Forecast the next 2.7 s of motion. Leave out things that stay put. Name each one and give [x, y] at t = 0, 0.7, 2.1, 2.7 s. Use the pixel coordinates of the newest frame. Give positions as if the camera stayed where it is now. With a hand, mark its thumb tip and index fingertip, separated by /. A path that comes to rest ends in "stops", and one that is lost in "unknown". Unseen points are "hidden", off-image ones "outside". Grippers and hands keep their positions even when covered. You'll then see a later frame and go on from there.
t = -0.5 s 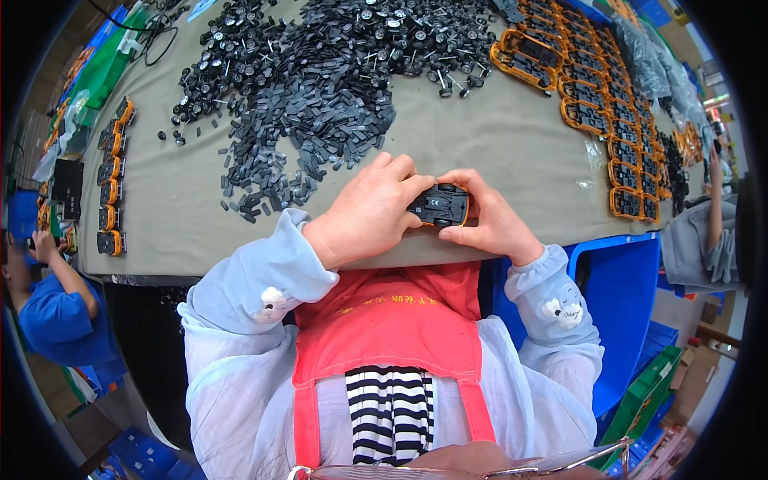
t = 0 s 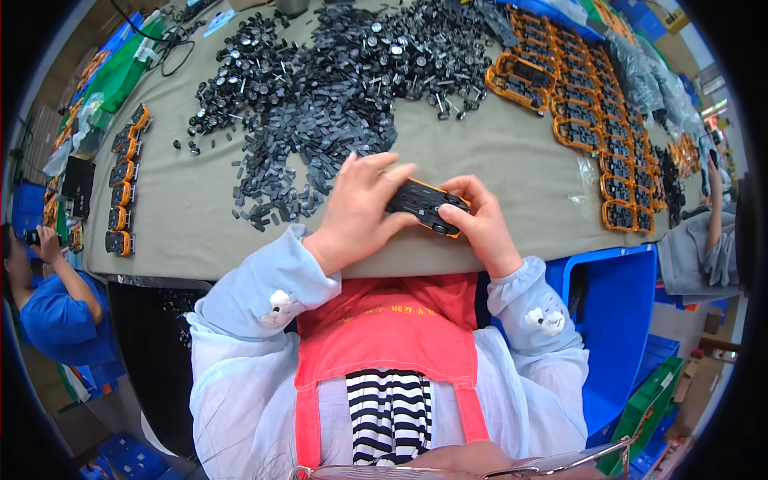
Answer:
orange toy car with black chassis: [427, 206] [224, 201] [106, 258] [106, 258]
left hand: [405, 208]/[412, 165] [195, 206]/[208, 204] [81, 265]/[87, 277] [326, 239]/[338, 231]
right hand: [438, 216]/[439, 196] [432, 202]/[424, 184] [405, 200]/[402, 197] [521, 89]/[532, 63]

